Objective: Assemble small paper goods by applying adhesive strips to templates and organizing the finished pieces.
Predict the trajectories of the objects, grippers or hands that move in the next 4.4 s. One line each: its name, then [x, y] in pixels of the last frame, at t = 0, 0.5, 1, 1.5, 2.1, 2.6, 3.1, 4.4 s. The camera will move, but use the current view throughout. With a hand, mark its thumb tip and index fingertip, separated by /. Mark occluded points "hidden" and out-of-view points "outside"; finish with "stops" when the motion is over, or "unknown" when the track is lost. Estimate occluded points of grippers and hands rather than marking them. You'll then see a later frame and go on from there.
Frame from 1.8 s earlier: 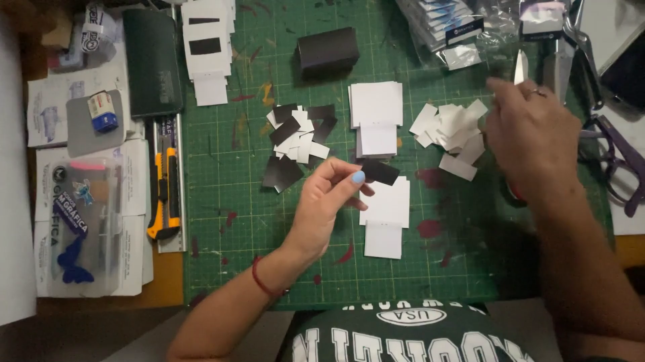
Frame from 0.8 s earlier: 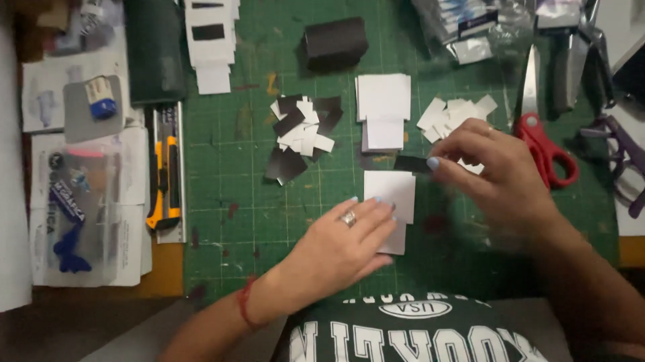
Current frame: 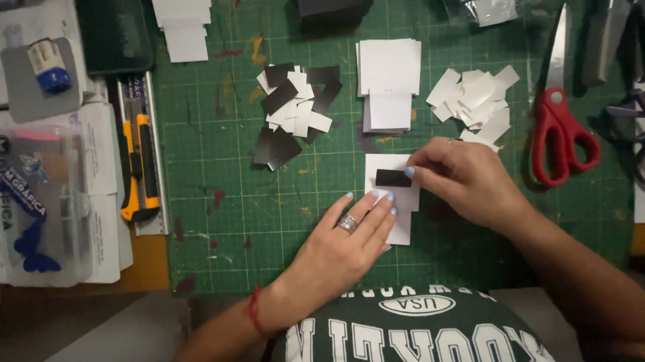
white paper template: [392, 197] [392, 197] [392, 197] [392, 197] [392, 197] [392, 197] [392, 197] outside
left hand: [389, 241]/[393, 215] [389, 242]/[395, 216] [391, 243]/[396, 215] [391, 241]/[395, 216] [390, 243]/[394, 215] [390, 243]/[393, 217] [390, 244]/[395, 215] outside
right hand: [412, 172]/[406, 167] [411, 172]/[407, 166] [411, 172]/[408, 165] [400, 175]/[411, 169] [402, 164]/[433, 167] [373, 165]/[419, 161] [396, 166]/[429, 161] [429, 153]/[436, 147]

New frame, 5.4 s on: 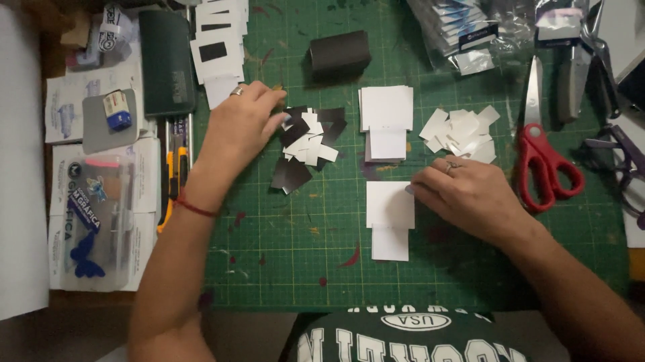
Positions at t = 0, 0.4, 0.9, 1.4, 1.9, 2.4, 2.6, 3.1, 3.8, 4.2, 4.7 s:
black adhesive strip: [295, 113] [288, 110] [399, 200] [403, 190] [405, 190] [404, 187] [402, 185] [401, 186] [395, 189] stops
left hand: [282, 117]/[281, 101] [280, 112]/[279, 108] [389, 194]/[398, 190] [395, 219]/[402, 170] [407, 235]/[406, 176] [401, 234]/[402, 176] [403, 239]/[405, 179] [408, 251]/[398, 175] [421, 263]/[391, 177] [420, 265]/[391, 178] [420, 271]/[391, 181]
right hand: [413, 193]/[419, 187] [415, 191]/[418, 186] [414, 208]/[395, 190] [423, 191]/[402, 177] [416, 185]/[422, 170] [411, 190]/[413, 174] [411, 188]/[409, 172] [410, 188]/[408, 174] [407, 193]/[405, 179] stops

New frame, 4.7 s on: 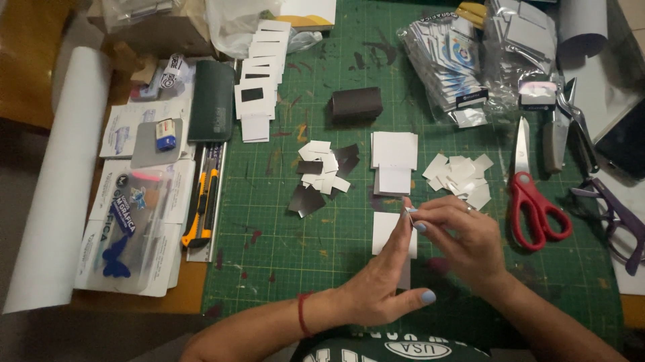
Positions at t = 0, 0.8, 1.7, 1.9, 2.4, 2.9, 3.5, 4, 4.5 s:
black adhesive strip: [410, 217] [413, 219] [411, 221] [413, 220] [416, 223] [405, 237] [386, 212] [394, 218] [393, 226]
left hand: [430, 292]/[406, 210] [430, 294]/[409, 212] [431, 292]/[406, 210] [434, 295]/[407, 214] [431, 292]/[414, 215] [407, 242]/[403, 237] [370, 212]/[375, 219] [378, 229]/[391, 231] [388, 282]/[393, 254]
right hand: [421, 229]/[415, 216] [426, 223]/[413, 215] [423, 227]/[411, 214] [424, 231]/[418, 214] [423, 230]/[415, 224] [416, 249]/[410, 242] [493, 169]/[480, 158] [412, 218]/[416, 219] [404, 218]/[403, 219]

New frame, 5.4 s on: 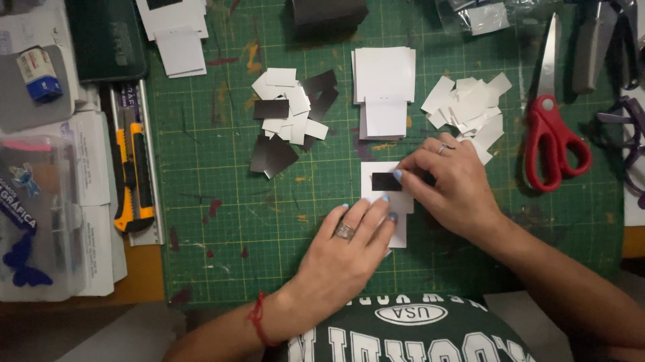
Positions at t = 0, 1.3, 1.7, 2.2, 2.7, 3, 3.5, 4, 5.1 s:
black adhesive strip: [387, 182] [384, 181] [386, 183] [383, 182] [379, 195] [340, 171] [157, 5] [164, 19] [123, 18]
white paper template: [388, 201] [388, 201] [388, 201] [388, 201] [375, 205] [322, 182] [160, 24] [173, 42] [134, 44]
left hand: [381, 235]/[390, 220] [385, 245]/[385, 222] [388, 249]/[383, 208] [388, 250]/[381, 198] [388, 251]/[376, 250] [268, 198]/[232, 196] [147, 41]/[132, 38] [177, 71]/[160, 37] [150, 38]/outside
right hand: [400, 173]/[400, 171] [390, 169]/[426, 168] [391, 168]/[423, 159] [406, 169]/[429, 159] [421, 162]/[427, 157] [426, 162]/[433, 157] [427, 160]/[434, 155] [421, 162]/[426, 156] [420, 166]/[424, 156]

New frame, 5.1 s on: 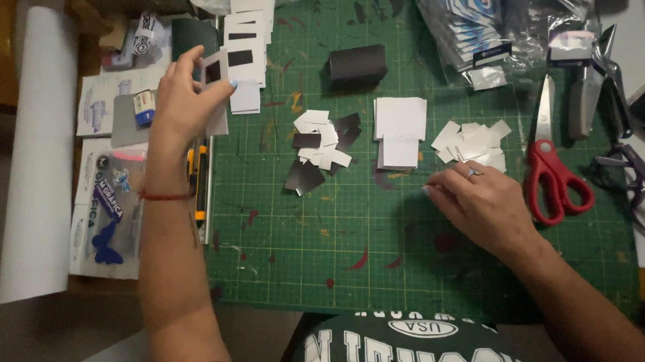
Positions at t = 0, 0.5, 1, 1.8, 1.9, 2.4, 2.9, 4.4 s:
black adhesive strip: [213, 71] [234, 59] [239, 62] [230, 68] stops
white paper template: [215, 88] [238, 72] [244, 74] [231, 84] stops
clear plastic bag of printed cards: [466, 38] [466, 38] [466, 38] [460, 32] [459, 31] [458, 24] [457, 21] [467, 26]
stack of white paper templates: hidden hidden hidden hidden hidden hidden [494, 45] [486, 73]
left hand: [229, 84]/[201, 48] [251, 71]/[223, 48] [259, 77]/[228, 48] [385, 186]/[391, 144] [392, 180]/[396, 142] [424, 173]/[426, 137] [468, 164]/[480, 112] [441, 155]/[435, 145]
right hand: [430, 192]/[434, 184] [429, 193]/[435, 184] [445, 198]/[446, 181] [492, 102]/[481, 62] [492, 95]/[480, 48] [461, 89]/[475, 54] [470, 70]/[475, 29] [468, 144]/[487, 92]

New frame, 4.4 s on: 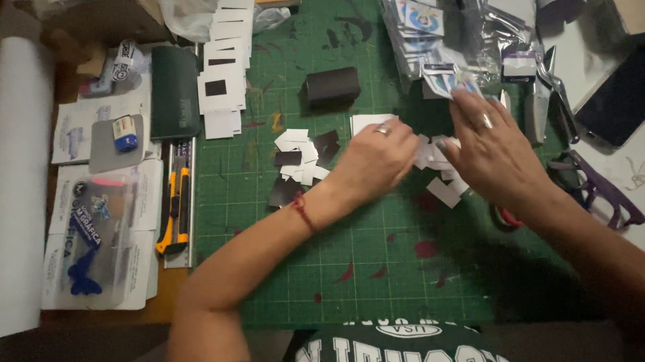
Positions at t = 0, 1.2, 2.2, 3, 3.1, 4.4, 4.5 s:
clear plastic bag of printed cards: [428, 42] [402, 80] stops
stack of white paper templates: [448, 82] [359, 230] [368, 226] stops
left hand: [417, 157]/[410, 148] [345, 232]/[337, 191] [342, 230]/[344, 192] [335, 223]/[339, 189] [337, 226]/[342, 192] [338, 252]/[350, 235] [334, 245]/[345, 229]
right hand: [439, 145]/[452, 99] [419, 216]/[406, 192] [415, 255]/[394, 219] [413, 248]/[400, 207] [415, 249]/[399, 208] [389, 125]/[387, 105] [396, 122]/[394, 107]

